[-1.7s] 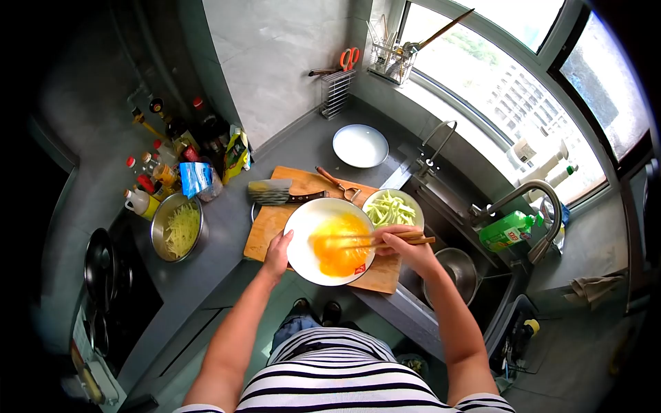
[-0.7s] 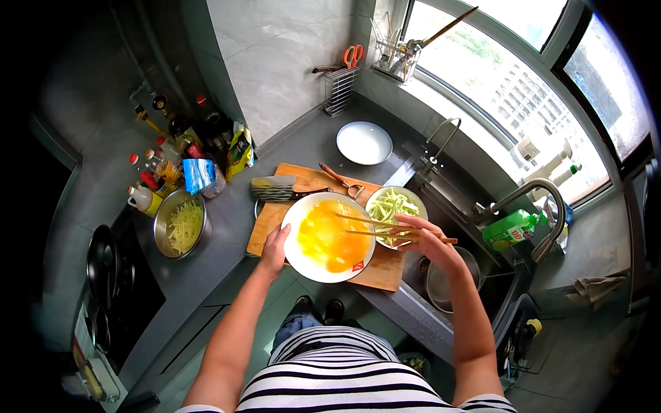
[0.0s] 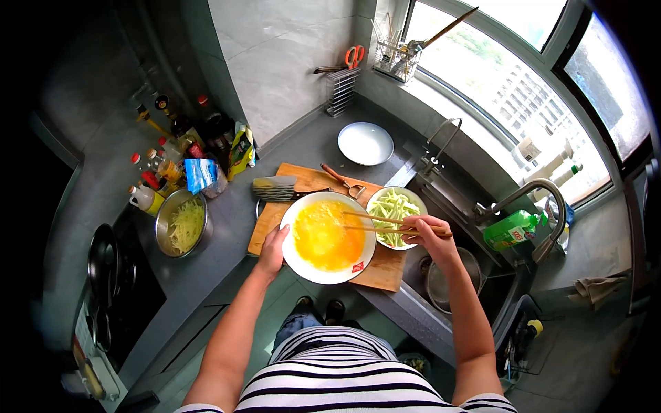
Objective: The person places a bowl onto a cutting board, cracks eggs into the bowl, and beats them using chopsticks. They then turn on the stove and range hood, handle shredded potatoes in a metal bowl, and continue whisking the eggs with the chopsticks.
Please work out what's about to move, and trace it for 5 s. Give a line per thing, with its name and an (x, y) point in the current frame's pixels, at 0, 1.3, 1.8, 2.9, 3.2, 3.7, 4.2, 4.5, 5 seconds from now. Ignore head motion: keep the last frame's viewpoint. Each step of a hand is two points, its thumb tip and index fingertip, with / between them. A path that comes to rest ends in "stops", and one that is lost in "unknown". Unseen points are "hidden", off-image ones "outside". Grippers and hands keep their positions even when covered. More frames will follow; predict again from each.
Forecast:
white bowl of beaten eggs: (328, 237) (320, 238) (320, 240) (318, 237) stops
pair of wooden chopsticks: (397, 226) (384, 244) (389, 230) (378, 242) (384, 233) (398, 232) (387, 239) (390, 225) (378, 240)
right hand: (421, 219)/(409, 218) (409, 227)/(395, 228) (412, 228)/(398, 229) (401, 225)/(388, 226) (401, 226)/(388, 229) (417, 218)/(405, 221) (409, 222)/(396, 226) (411, 219)/(398, 221) (398, 222)/(387, 225)

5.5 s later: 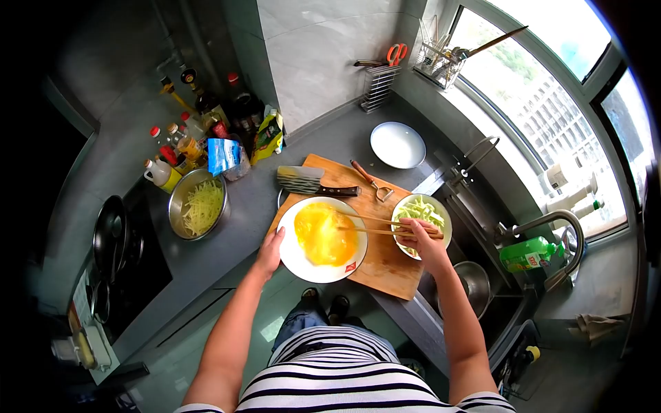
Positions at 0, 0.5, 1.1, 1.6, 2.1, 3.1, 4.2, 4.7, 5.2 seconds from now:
white bowl of beaten eggs: (322, 240) (305, 232) (285, 224) (272, 221) (268, 224) stops
pair of wooden chopsticks: (390, 227) (383, 225) (340, 225) (331, 208) (327, 222) (332, 211) (325, 211) (320, 221) (320, 224)
left hand: (283, 227)/(293, 228) (267, 219)/(278, 219) (245, 211)/(259, 211) (233, 210)/(247, 209) (228, 212)/(242, 212) stops
right hand: (411, 226)/(398, 228) (395, 216)/(386, 218) (368, 207)/(356, 210) (350, 206)/(338, 209) (345, 205)/(334, 210) (349, 201)/(339, 203) (342, 198)/(331, 202) (336, 200)/(329, 206) (342, 199)/(331, 204)

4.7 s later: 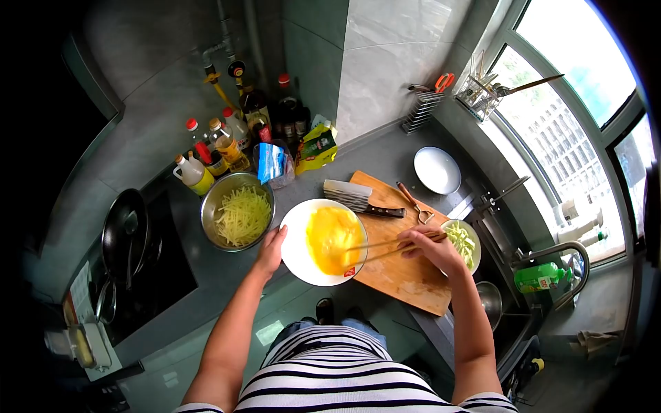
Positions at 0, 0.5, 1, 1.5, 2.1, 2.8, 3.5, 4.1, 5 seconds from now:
pair of wooden chopsticks: (396, 246) (391, 247) (388, 239) (382, 237) (398, 239) (373, 228) (389, 224) (383, 249) (398, 240)
right hand: (415, 228)/(404, 232) (415, 227)/(403, 230) (409, 222)/(397, 225) (404, 220)/(392, 225) (412, 223)/(402, 226) (402, 221)/(391, 223) (413, 223)/(400, 221) (403, 234)/(390, 235) (420, 238)/(409, 238)

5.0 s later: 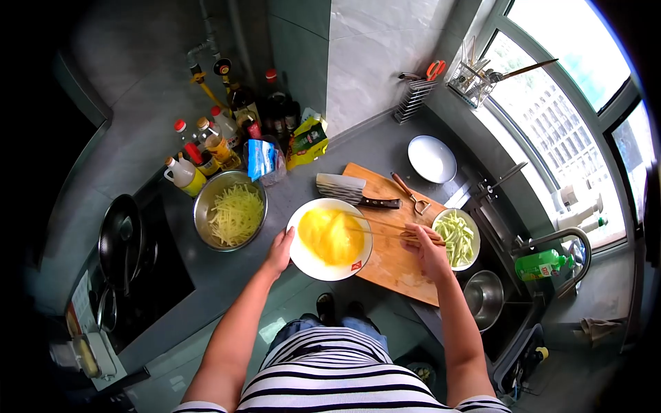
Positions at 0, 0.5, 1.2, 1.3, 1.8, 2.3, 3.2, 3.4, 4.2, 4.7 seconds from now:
pair of wooden chopsticks: (393, 232) (399, 243) (393, 247) (396, 238) (396, 238) (386, 239) (380, 231) (381, 227) (390, 241) (386, 239)
left hand: (292, 228)/(301, 228) (297, 225)/(305, 226) (305, 227)/(310, 227) (307, 227)/(310, 227) (303, 240)/(300, 226) (304, 249)/(301, 234) (306, 253)/(305, 242) stops
right hand: (417, 229)/(405, 230) (416, 237)/(405, 238) (412, 236)/(402, 238) (412, 236)/(402, 237) (412, 237)/(403, 236) (403, 235)/(394, 234) (397, 229)/(386, 230) (396, 227)/(385, 228) (405, 228)/(395, 230) (402, 226)/(391, 228)

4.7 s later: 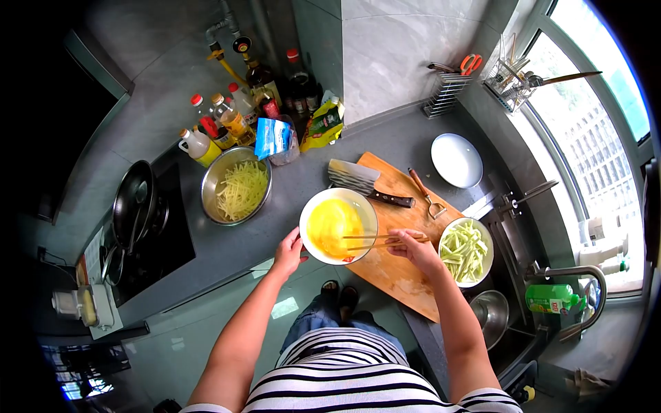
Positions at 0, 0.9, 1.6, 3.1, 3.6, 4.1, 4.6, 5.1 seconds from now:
pair of wooden chopsticks: (386, 240) (383, 236) (380, 235) (377, 221) (383, 222) (382, 227) (385, 223) (371, 223)

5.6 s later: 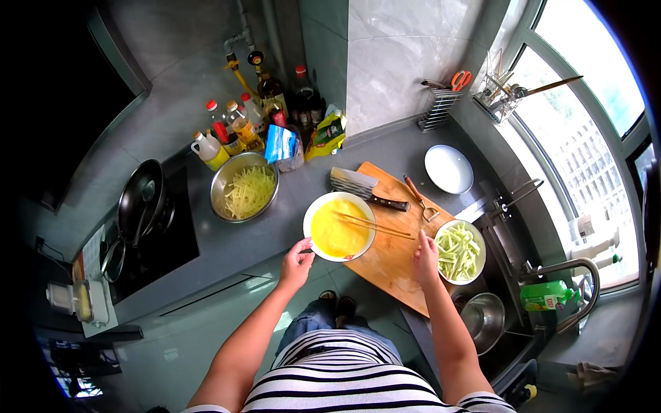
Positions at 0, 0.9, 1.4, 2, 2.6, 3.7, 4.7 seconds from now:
left hand: (313, 255)/(311, 239) (223, 307)/(222, 294) (166, 302)/(162, 287) (146, 295)/(142, 287) (132, 289)/(130, 281) stops
right hand: (420, 232)/(420, 239) (250, 278)/(248, 275) (179, 286)/(179, 283) (144, 287)/(145, 280) (140, 274)/(145, 270) stops

